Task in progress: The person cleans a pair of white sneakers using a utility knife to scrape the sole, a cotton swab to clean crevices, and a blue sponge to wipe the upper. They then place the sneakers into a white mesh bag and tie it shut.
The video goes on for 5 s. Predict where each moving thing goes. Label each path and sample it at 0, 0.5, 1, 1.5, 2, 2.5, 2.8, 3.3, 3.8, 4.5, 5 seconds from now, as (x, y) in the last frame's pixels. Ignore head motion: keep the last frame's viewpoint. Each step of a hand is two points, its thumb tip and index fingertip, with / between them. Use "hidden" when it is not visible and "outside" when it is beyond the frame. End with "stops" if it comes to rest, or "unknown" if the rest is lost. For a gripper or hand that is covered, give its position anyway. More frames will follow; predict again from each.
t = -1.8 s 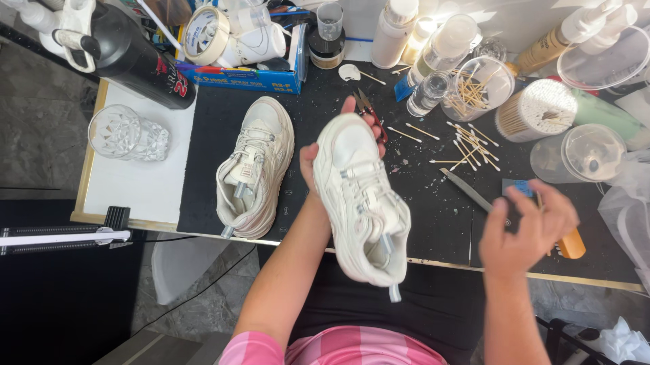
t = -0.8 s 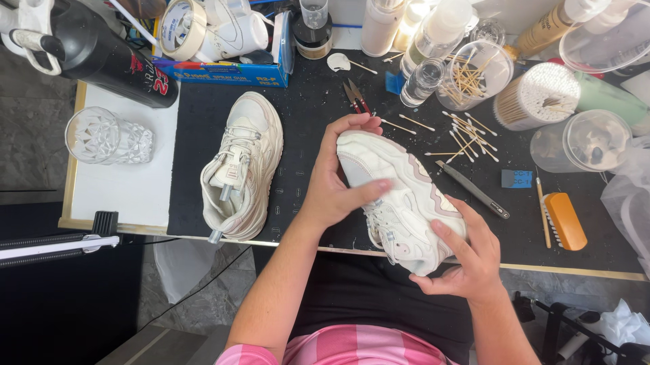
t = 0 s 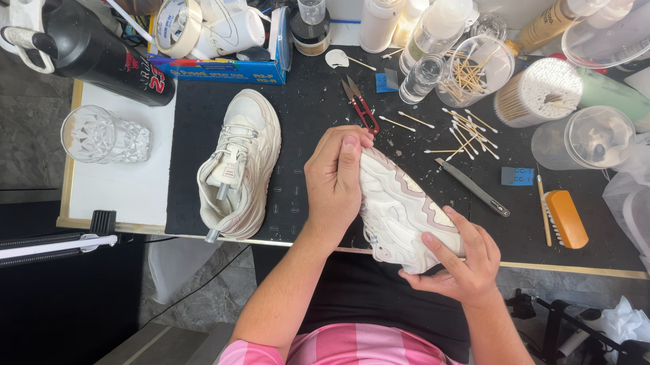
white sneaker: (404, 211) (403, 211) (350, 212) (343, 225) (344, 223) (343, 222) (343, 220) (347, 219) (318, 232) (109, 264) (297, 181)
white sneaker: (240, 164) (240, 164) (240, 164) (240, 164) (240, 164) (240, 164) (240, 164) (240, 164) (240, 164) (239, 166) (377, 180)
left hand: (364, 140)/(369, 142) (370, 145)/(365, 122) (359, 233)/(376, 135) (355, 239)/(374, 159) (357, 237)/(372, 157) (354, 236)/(364, 151) (354, 235)/(362, 148) (371, 224)/(351, 145) (319, 274)/(297, 214) (144, 296)/(121, 245) (288, 206)/(273, 163)
right hand: (401, 263)/(426, 231) (396, 266)/(428, 235) (407, 238)/(444, 156) (394, 181)/(379, 159) (390, 183)/(376, 154) (392, 177)/(372, 150) (381, 199)/(384, 142) (390, 186)/(391, 143) (374, 173)/(365, 158) (243, 241)/(250, 213) (366, 254)/(384, 234)

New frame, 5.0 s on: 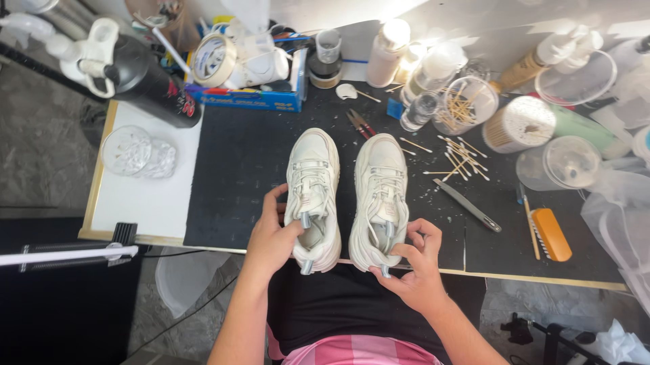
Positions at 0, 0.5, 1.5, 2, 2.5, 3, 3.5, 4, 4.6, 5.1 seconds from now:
white sneaker: (313, 200) (331, 194) (340, 192) stops
white sneaker: (380, 201) (396, 196) stops
white mesh bag: hidden hidden outside outside outside outside outside outside outside (517, 265)
left hand: (299, 225)/(284, 187) (296, 212)/(291, 174) (407, 264)/(428, 245) (417, 265)/(442, 237) (435, 269)/(460, 239) (510, 308)/(529, 288) (505, 298)/(523, 281) (570, 319)/(590, 304) (534, 292)/(544, 289) (422, 243)/(426, 220)
right hand: (372, 269)/(388, 250) (455, 274)/(467, 259) outside outside unknown

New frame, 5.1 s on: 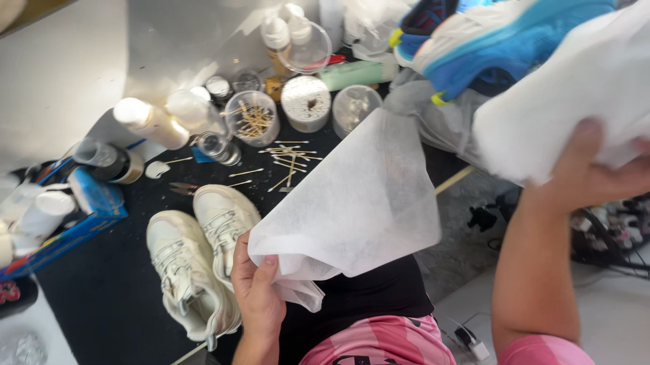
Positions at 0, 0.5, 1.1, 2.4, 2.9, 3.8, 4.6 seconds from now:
white mesh bag: (355, 208) (316, 220) (258, 262) (221, 212) (197, 184) (230, 147) (226, 165)
left hand: (270, 253)/(265, 230) (223, 277)/(222, 262) (145, 360)/(97, 354) (196, 294)/(145, 269) (172, 289)/(159, 274) (196, 264)/(190, 258) (193, 232)/(167, 227)

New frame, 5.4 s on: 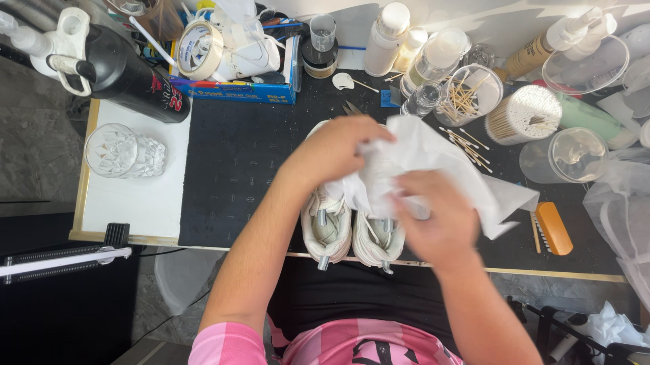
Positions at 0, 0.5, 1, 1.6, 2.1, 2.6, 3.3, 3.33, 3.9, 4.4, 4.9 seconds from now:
white mesh bag: (427, 172) (428, 196) (424, 194) (417, 196) (421, 194) (429, 187) (427, 129) (428, 129) (431, 120) (442, 126) (405, 107)
small clear glass bottle: (420, 101) (420, 100) (414, 94) (353, 53) (349, 45) (347, 45) (358, 30) stops
left hand: (360, 157)/(391, 134) (372, 197)/(391, 182) (372, 199)/(390, 182) (372, 201)/(388, 184) (373, 199)/(389, 184) (374, 199)/(390, 183) (351, 129)/(361, 91) (350, 128)/(358, 89) (353, 161)/(357, 144) (345, 145)/(349, 130) (301, 86)/(297, 78)
right hand: (393, 193)/(401, 180) (406, 107)/(443, 91) (401, 99)/(434, 81) (356, 68)/(364, 31) (356, 55)/(367, 16) (356, 53)/(367, 13) (404, 195)/(411, 169) (406, 196)/(413, 169) (431, 175)/(454, 159) (409, 172)/(404, 156) (426, 151)/(426, 136)

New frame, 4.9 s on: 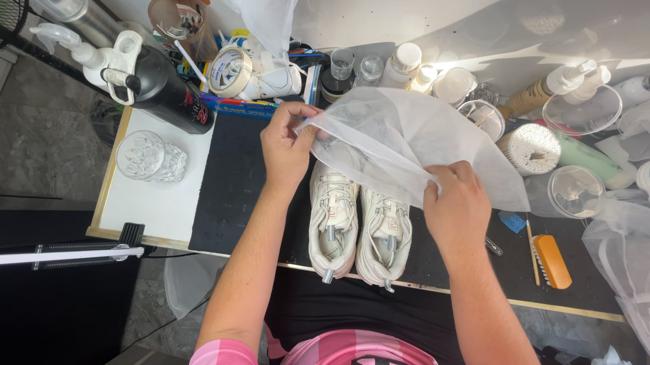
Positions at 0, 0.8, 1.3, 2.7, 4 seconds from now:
white sneaker: (333, 213) (333, 213) (333, 213) (333, 213) (327, 312)
white sneaker: (384, 223) (384, 223) (384, 223) (384, 223) (384, 310)
white mesh bag: (411, 142) (425, 143) (415, 120) (420, 137) (412, 207)
left hand: (318, 119)/(315, 112) (338, 129)/(324, 124) (326, 132)/(324, 136) (312, 163)/(307, 158) (296, 262)/(294, 256)
right hand: (430, 183)/(430, 169) (384, 198)/(362, 183) (408, 168)/(413, 153) (413, 171)/(423, 168) (420, 270)/(420, 262)

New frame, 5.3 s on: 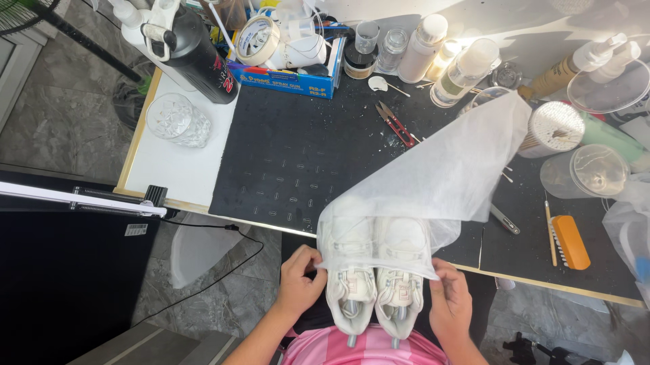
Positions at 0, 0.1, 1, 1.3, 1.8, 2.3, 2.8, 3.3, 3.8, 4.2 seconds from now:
white mesh bag: (427, 188) (426, 190) (423, 199) (417, 205) (414, 219) (401, 228) (406, 231) (403, 234) stops
left hand: (321, 265)/(318, 260) (322, 272)/(317, 269) (317, 224)/(317, 214) (315, 237)/(313, 234) (336, 217)/(334, 203) (304, 217)/(300, 215) (321, 228)/(317, 202) (316, 234)/(306, 207) (314, 234)/(311, 207) (314, 242)/(312, 222)
right hand: (432, 279)/(433, 274) (434, 286)/(435, 281) (432, 243)/(427, 235) (434, 260)/(433, 253) (429, 254)/(433, 241) (445, 251)/(446, 238) (433, 237)/(436, 220) (441, 255)/(437, 238) (439, 255)/(434, 240) (444, 262)/(438, 252)

